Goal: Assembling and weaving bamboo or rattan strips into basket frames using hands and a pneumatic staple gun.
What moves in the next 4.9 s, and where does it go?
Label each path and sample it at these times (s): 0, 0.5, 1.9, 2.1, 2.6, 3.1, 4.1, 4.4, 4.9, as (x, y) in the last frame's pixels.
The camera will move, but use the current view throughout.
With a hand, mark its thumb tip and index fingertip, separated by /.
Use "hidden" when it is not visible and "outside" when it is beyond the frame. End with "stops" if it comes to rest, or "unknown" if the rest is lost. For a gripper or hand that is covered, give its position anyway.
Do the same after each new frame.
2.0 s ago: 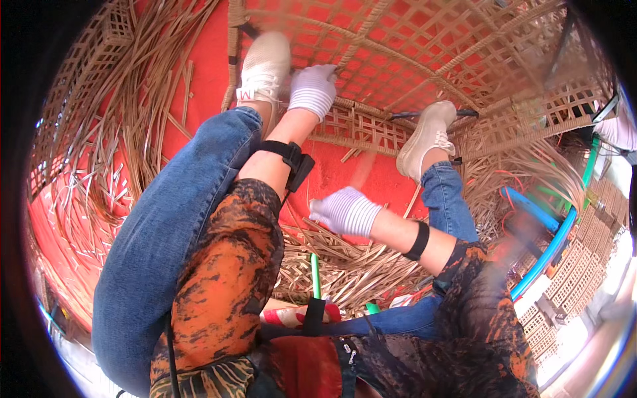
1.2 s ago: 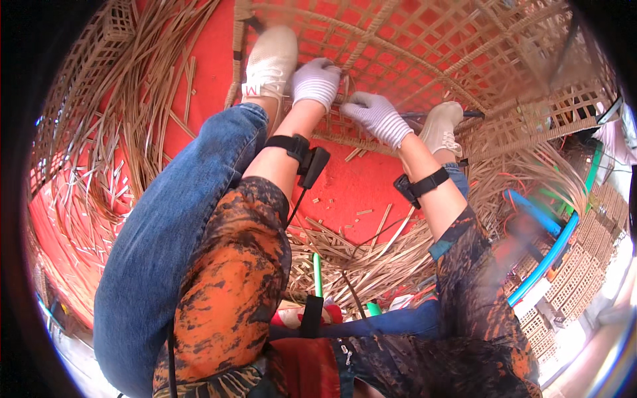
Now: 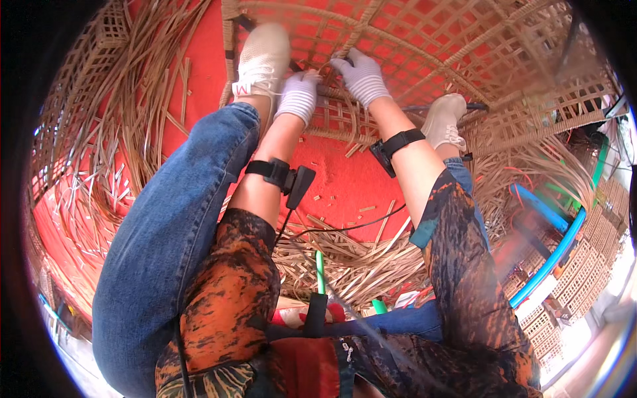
long tan rattan weaving strip: (323, 78) (340, 62) (343, 78) (351, 85) (299, 203) (328, 150) (311, 189) (328, 158) (336, 154)
left hand: (316, 71)/(313, 73) (335, 80)/(332, 56) (340, 84)/(338, 71) (341, 81)/(337, 72) (328, 73)/(330, 67) (327, 68)/(328, 73) (329, 77)/(328, 68) (323, 72)/(324, 68) (320, 75)/(319, 69)
right hand: (333, 60)/(340, 63) (334, 60)/(346, 58) (340, 85)/(349, 85) (356, 101)/(357, 109) (309, 209)/(317, 206) (330, 76)/(326, 72) (320, 202)/(327, 198) (356, 89)/(353, 79) (333, 79)/(336, 72)

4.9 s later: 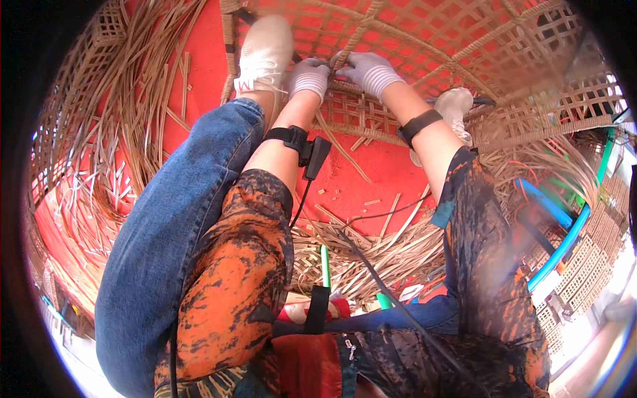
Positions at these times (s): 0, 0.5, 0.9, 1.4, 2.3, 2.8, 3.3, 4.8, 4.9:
long tan rattan weaving strip: (340, 147) (333, 123) (325, 125) (335, 137) (330, 67) (331, 69) (335, 85) (323, 157) (325, 157)
left hand: (324, 67)/(323, 61) (337, 81)/(327, 72) (328, 71)/(330, 66) (325, 67)/(320, 69) (319, 74)/(317, 68) (318, 75)/(316, 68) (322, 74)/(321, 65) (326, 67)/(296, 78) (325, 69)/(298, 78)
right hand: (337, 71)/(341, 64) (322, 152)/(329, 148) (345, 113)/(347, 114) (335, 74)/(327, 69) (332, 77)/(342, 72) (328, 78)/(341, 71) (335, 106)/(341, 107) (326, 75)/(324, 68) (327, 77)/(327, 69)

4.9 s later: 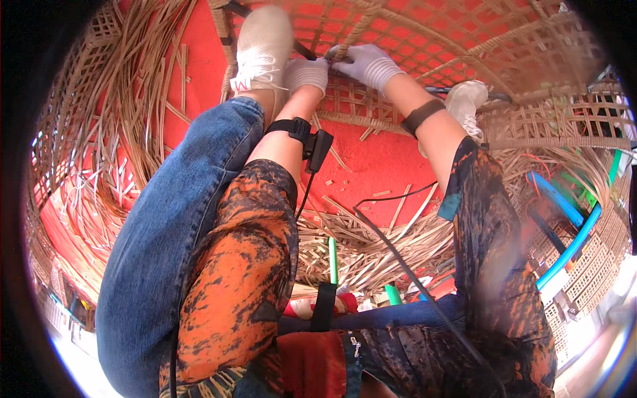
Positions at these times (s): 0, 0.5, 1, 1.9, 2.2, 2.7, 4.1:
long tan rattan weaving strip: (331, 147) (338, 138) (340, 107) (318, 133) (339, 76) (348, 95) (340, 134)
left hand: (330, 56)/(302, 66) (319, 59)/(309, 67) (317, 57)/(314, 73) (324, 66)/(317, 74) (324, 70)/(317, 61) (340, 63)/(332, 51) (338, 75)/(325, 62)
right hand: (333, 64)/(332, 56) (331, 67)/(329, 54) (334, 67)/(331, 58) (342, 64)/(346, 61) (340, 88)/(348, 91) (343, 124)/(348, 127) (360, 81)/(371, 83)

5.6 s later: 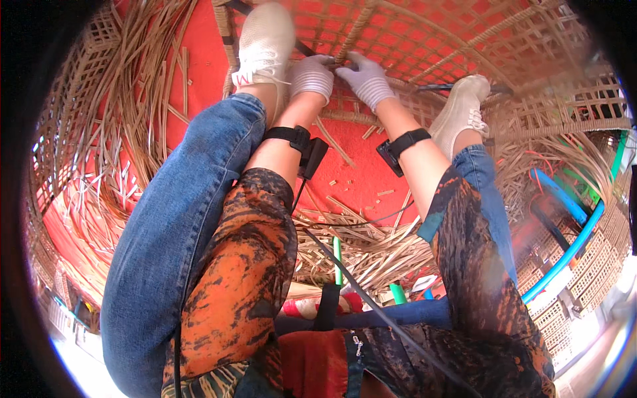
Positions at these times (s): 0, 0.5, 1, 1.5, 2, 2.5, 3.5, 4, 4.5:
long tan rattan weaving strip: (333, 139) (332, 146) (351, 122) (353, 100) (352, 98) (347, 98) (345, 86) (354, 91) (340, 129)
left hand: (328, 70)/(330, 60) (329, 68)/(324, 63) (336, 73)/(328, 55) (335, 81)/(340, 57) (336, 76)/(337, 59) (334, 68)/(331, 57) (340, 63)/(332, 49) stops
right hand: (337, 68)/(341, 56) (332, 63)/(343, 60) (334, 61)/(344, 61) (341, 66)/(345, 56) (342, 69)/(346, 54) (339, 69)/(344, 55) (342, 102)/(348, 99) (349, 115)/(357, 121) (332, 161)/(333, 183)

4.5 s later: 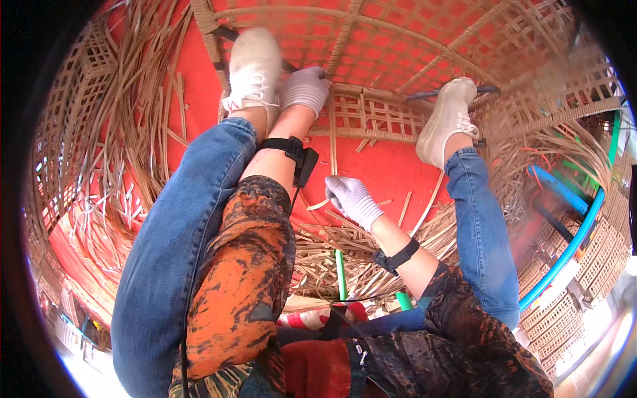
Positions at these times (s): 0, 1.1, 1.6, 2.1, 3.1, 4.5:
woven rattan basket frame: (396, 38) (396, 38) (396, 38) (396, 38) (420, 6) outside
long tan rattan weaving strip: (332, 144) (322, 118) (322, 137) (324, 131) (300, 142) hidden
left hand: (329, 81)/(317, 75) (314, 129)/(322, 137) (320, 140)/(320, 148) (321, 150)/(326, 163) (284, 167)/(289, 176) unknown
right hand: (327, 176)/(330, 197) (348, 188)/(351, 190) (330, 129)/(319, 108) (365, 197)/(363, 176) (365, 142)/(350, 109) unknown

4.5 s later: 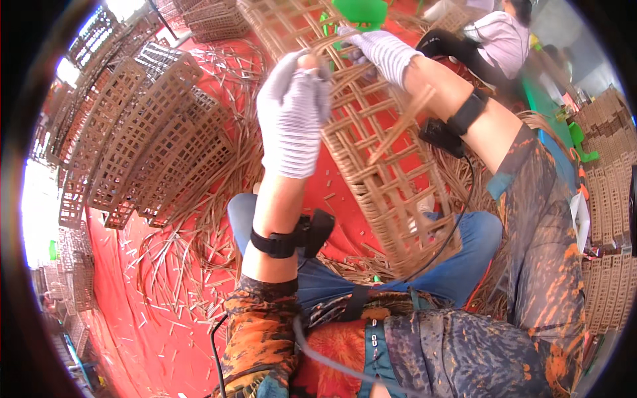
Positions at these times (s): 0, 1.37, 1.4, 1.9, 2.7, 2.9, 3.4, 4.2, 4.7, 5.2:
woven rattan basket frame: (363, 134) (353, 160) (352, 159) (351, 163) (323, 167) (311, 169) (294, 176) (252, 164) (288, 163) (324, 136)
long tan rattan weaving strip: (333, 42) (378, 86) (380, 86) (474, 114) (424, 90) (419, 90) (392, 77) (318, 83) (307, 84) (334, 85)
left hand: (308, 61)/(328, 72) (348, 69)/(346, 76) (354, 67)/(353, 75) (379, 77)/(368, 80) (344, 61)/(341, 65) (330, 59)/(327, 62) (315, 51)/(313, 55) (280, 48)/(276, 55) (300, 54)/(297, 63) (333, 58)/(332, 66)
right hand: (340, 38)/(340, 47) (424, 76)/(411, 83) (427, 78)/(414, 84) (433, 89)/(414, 94) (452, 84)/(440, 82) (462, 78)/(454, 78) (388, 94)/(381, 99) (343, 76)/(339, 84) (326, 77)/(318, 82) (350, 90)/(348, 84)

